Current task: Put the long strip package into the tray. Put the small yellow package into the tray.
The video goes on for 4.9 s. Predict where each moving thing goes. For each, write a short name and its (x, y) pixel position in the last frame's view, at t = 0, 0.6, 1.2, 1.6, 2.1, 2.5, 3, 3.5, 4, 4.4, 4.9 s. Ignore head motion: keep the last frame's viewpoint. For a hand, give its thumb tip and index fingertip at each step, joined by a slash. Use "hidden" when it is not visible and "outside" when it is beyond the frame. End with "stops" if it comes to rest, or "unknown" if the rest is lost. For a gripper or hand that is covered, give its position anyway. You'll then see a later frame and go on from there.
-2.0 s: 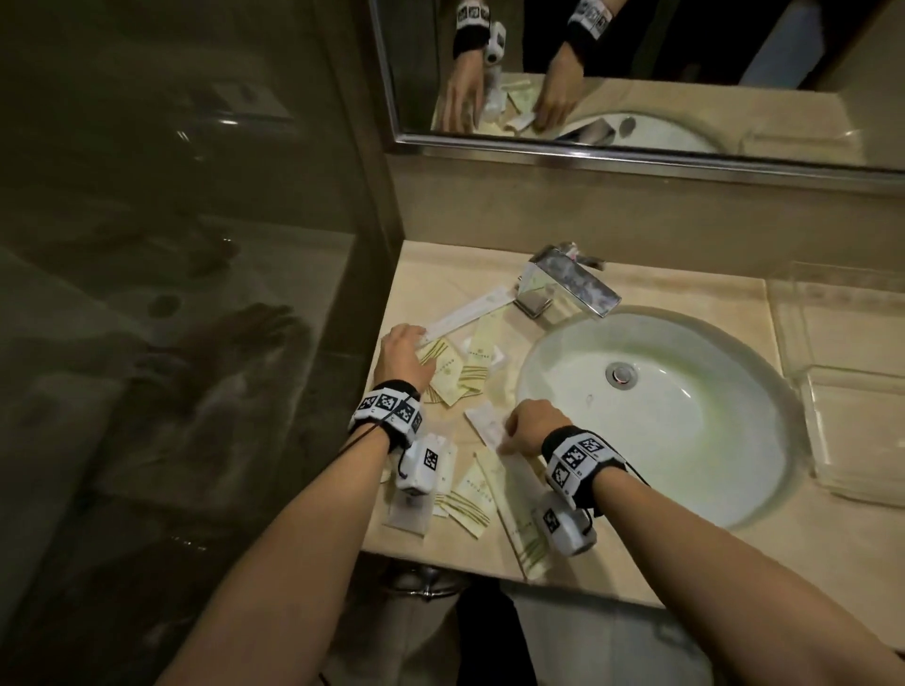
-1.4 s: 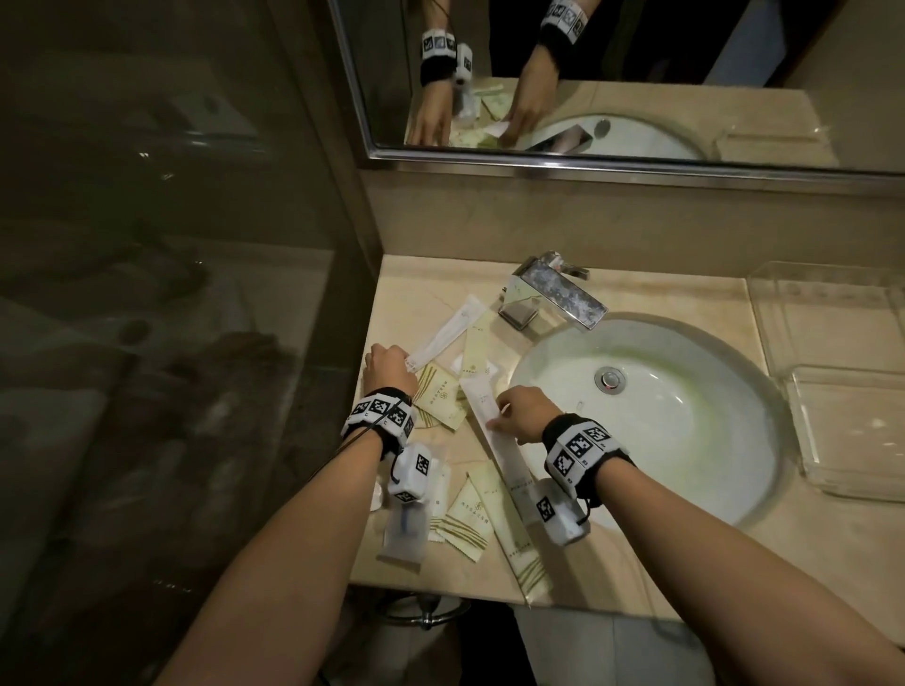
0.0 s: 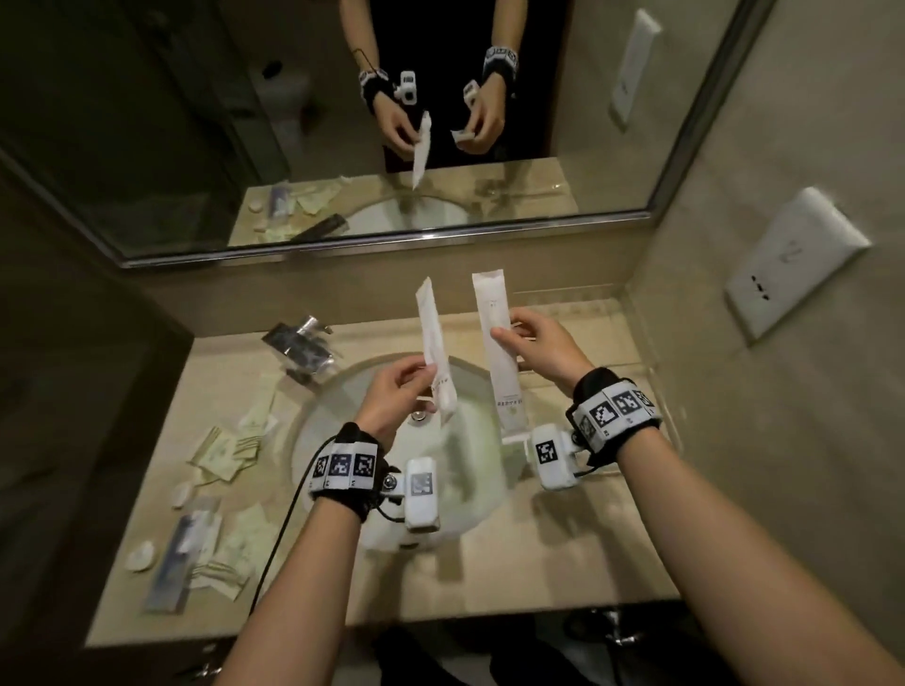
long white strip package: (501, 356) (585, 422) (601, 443) (593, 437) hidden hidden hidden hidden hidden hidden hidden
long white strip package: (436, 351) (481, 374) (487, 389) (527, 385) (585, 447) (588, 444) (593, 449) (589, 451) (594, 443) stops
left hand: (433, 372)/(439, 367) (491, 392)/(487, 386) (504, 392)/(494, 388) (543, 386)/(537, 387) (548, 430)/(548, 412) (547, 439)/(560, 425) (555, 437)/(565, 438) (556, 438)/(560, 436) (546, 425)/(549, 420) (444, 431)/(448, 429) (251, 554)/(255, 549)
right hand: (494, 328)/(494, 326) (576, 412)/(566, 415) (590, 437)/(581, 437) (558, 392)/(557, 388) (626, 438)/(620, 431) (630, 434)/(622, 419) (639, 428)/(631, 432) (636, 430)/(631, 432) (626, 409)/(624, 412) (507, 388)/(505, 388) (316, 457)/(318, 455)

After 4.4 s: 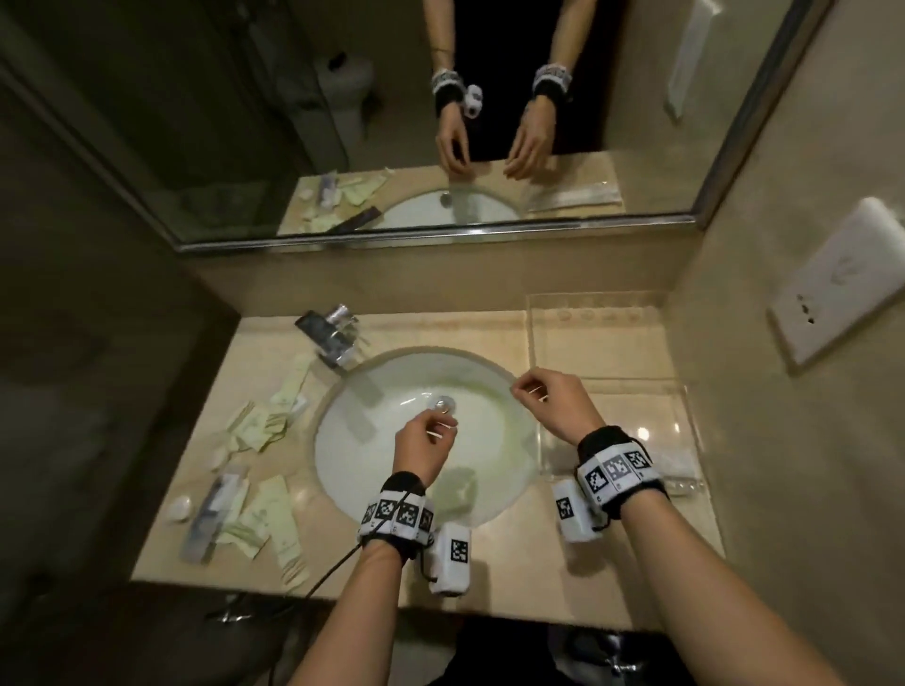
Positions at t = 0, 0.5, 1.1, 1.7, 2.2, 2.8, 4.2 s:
small yellow packet: (252, 427) (252, 427) (252, 427) (245, 423) (234, 437) (266, 373) (573, 425)
small yellow packet: (250, 525) (250, 525) (250, 525) (251, 525) (234, 511) (229, 446) (501, 417)
left hand: (449, 429)/(454, 427) (258, 524)/(262, 520) (233, 532)/(228, 513) (245, 525)/(237, 505) (225, 510)/(217, 502) (223, 449)/(217, 441) (482, 429)/(481, 413)
right hand: (515, 392)/(515, 393) (322, 442)/(326, 440) (257, 451)/(262, 441) (238, 445)/(252, 408) (243, 422)/(238, 420) (273, 363)/(275, 360) (581, 423)/(585, 411)

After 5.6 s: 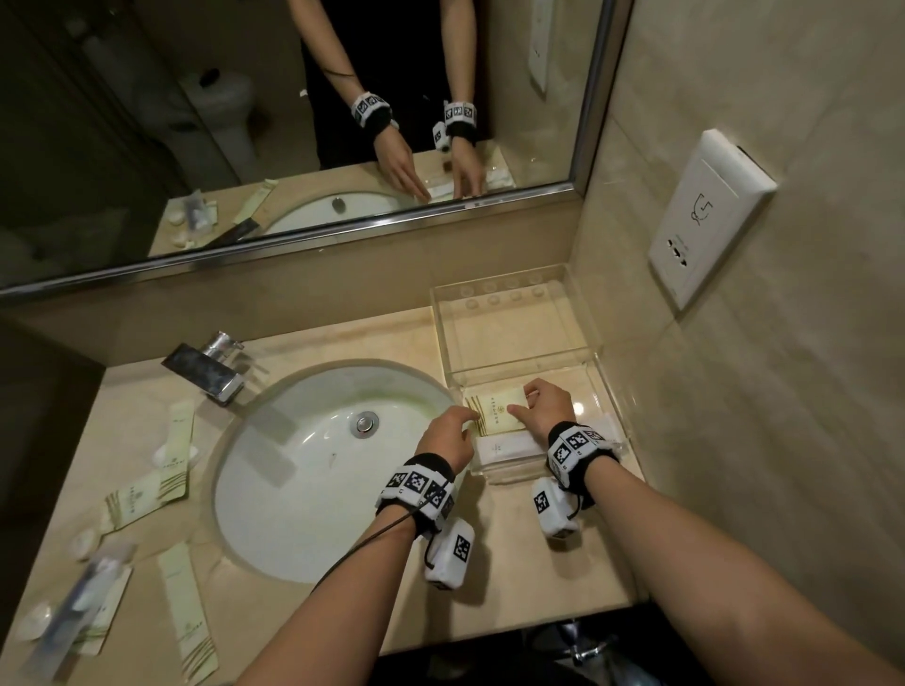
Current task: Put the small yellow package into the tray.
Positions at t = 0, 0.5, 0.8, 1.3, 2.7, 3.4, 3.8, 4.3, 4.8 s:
long yellow packet: (178, 450) (178, 450) (178, 450) (178, 450) (174, 443) (136, 464) (217, 367) (454, 346) (522, 381)
long yellow packet: (188, 612) (188, 612) (188, 612) (188, 612) (188, 612) (159, 588) (192, 480) (398, 418) (433, 432)
left hand: (465, 429)/(479, 415) (468, 443)/(484, 419) (467, 439)/(482, 422) (396, 423)/(408, 418) (175, 577)/(138, 569) (150, 559)/(138, 551) (176, 456)/(167, 449) (372, 377)/(370, 370) (404, 402)/(408, 396)
right hand: (509, 407)/(524, 396) (510, 415)/(512, 397) (511, 411)/(516, 391) (455, 376)/(458, 367) (157, 501)/(192, 462) (173, 476)/(179, 470) (272, 395)/(273, 391) (504, 363)/(498, 352) (560, 378)/(573, 372)

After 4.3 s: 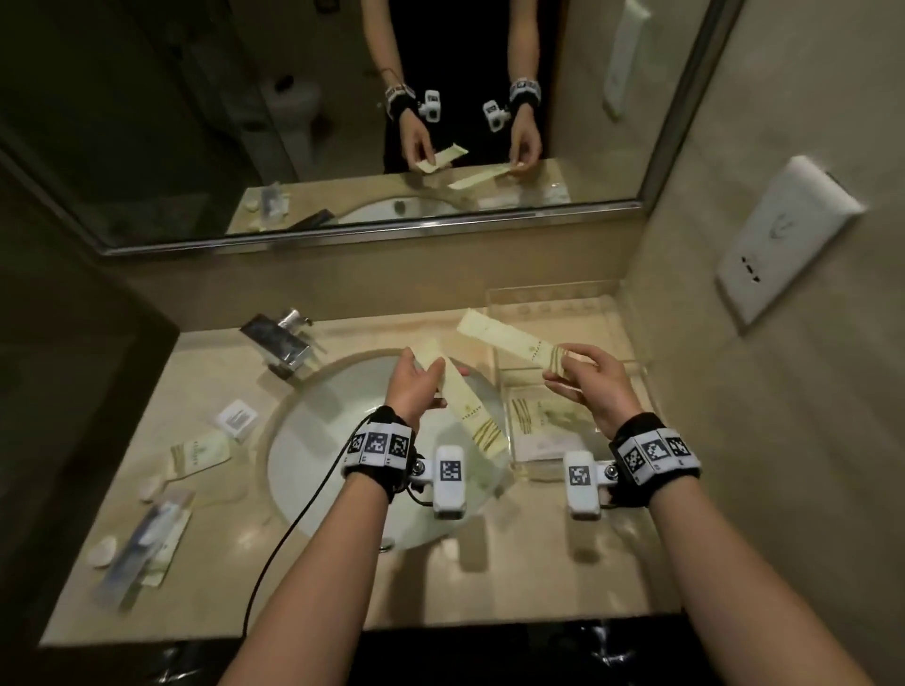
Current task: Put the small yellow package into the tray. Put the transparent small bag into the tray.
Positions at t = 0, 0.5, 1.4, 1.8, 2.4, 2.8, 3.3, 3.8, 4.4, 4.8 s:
long yellow packet: (515, 342) (570, 386) (558, 386) (561, 384) hidden hidden hidden hidden hidden hidden
long yellow packet: (461, 400) (488, 420) (486, 419) (490, 419) (514, 382) (570, 389) (558, 388) (560, 390) (568, 389) (568, 389)
left hand: (441, 359)/(438, 354) (464, 388)/(466, 384) (467, 391)/(467, 388) (470, 391)/(472, 389) (490, 381)/(487, 380) (503, 396)/(508, 393) (520, 409)/(529, 396) (523, 413)/(526, 397) (408, 421)/(417, 424) (235, 502)/(247, 499)
right hand: (564, 362)/(558, 352) (610, 387)/(621, 383) (584, 387)/(612, 383) (535, 396)/(529, 392) (546, 388)/(545, 382) (594, 383)/(608, 395) (590, 388)/(613, 388) (595, 396)/(609, 385) (486, 370)/(488, 368) (324, 427)/(325, 428)

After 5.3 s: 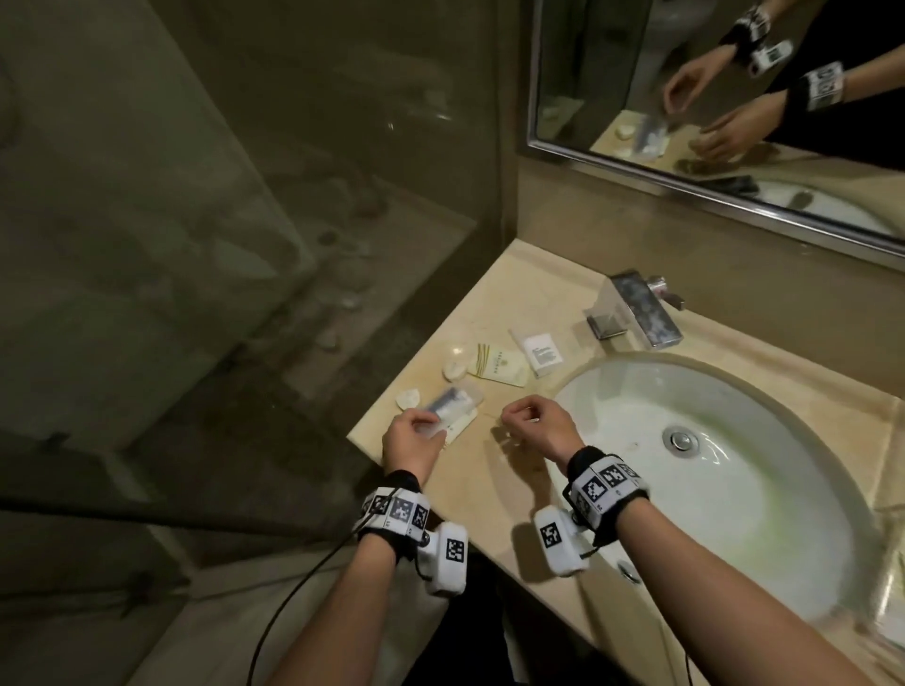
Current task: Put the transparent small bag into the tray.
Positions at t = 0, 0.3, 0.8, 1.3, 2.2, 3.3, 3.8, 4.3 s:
long transparent bag with blue item: (444, 412) (445, 406) (440, 405) (454, 393) (844, 486) outside outside outside
small transparent bag with white contents: (542, 351) (542, 351) (537, 350) (547, 356) outside outside outside outside
left hand: (446, 437)/(441, 423) (452, 430)/(441, 400) (433, 419)/(433, 394) (450, 410)/(447, 390) (846, 519)/(838, 482) outside outside outside
right hand: (503, 417)/(506, 414) (509, 383)/(530, 371) (525, 368)/(553, 350) (531, 377)/(549, 377) outside outside outside outside

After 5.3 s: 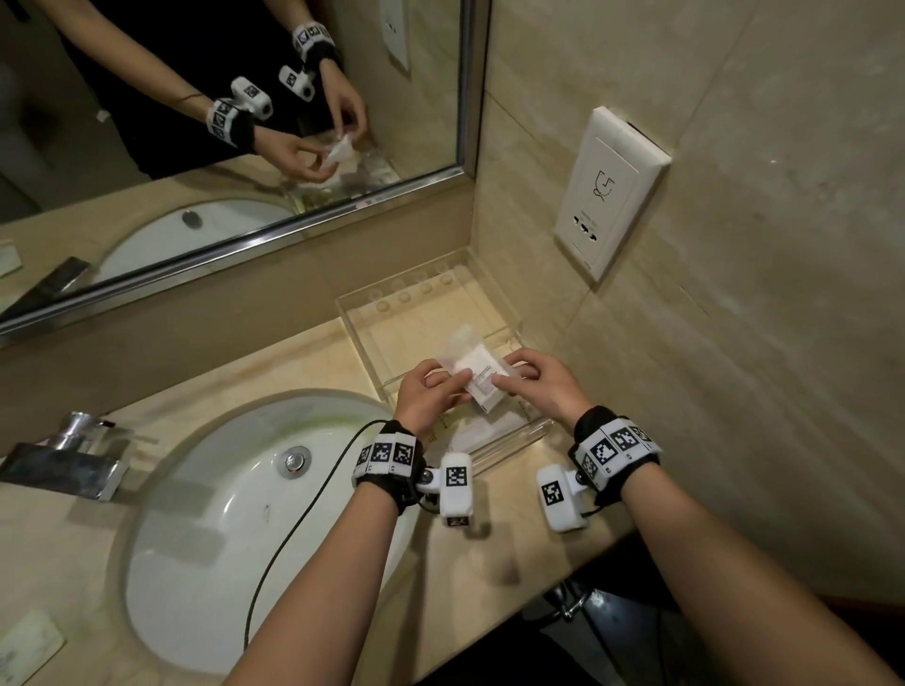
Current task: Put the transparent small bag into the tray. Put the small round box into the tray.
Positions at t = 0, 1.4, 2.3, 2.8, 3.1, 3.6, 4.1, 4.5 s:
small transparent bag with white contents: (481, 373) (506, 385) (503, 382) (504, 385) (504, 385) hidden hidden hidden
left hand: (467, 375)/(458, 368) (478, 401)/(484, 381) (477, 399)/(485, 385) (341, 434)/(351, 425) (190, 570)/(203, 556) outside outside outside
right hand: (494, 380)/(500, 370) (515, 384)/(525, 352) (516, 391)/(516, 366) (408, 383)/(405, 373) (276, 459)/(269, 453) (67, 628)/(61, 626) outside outside

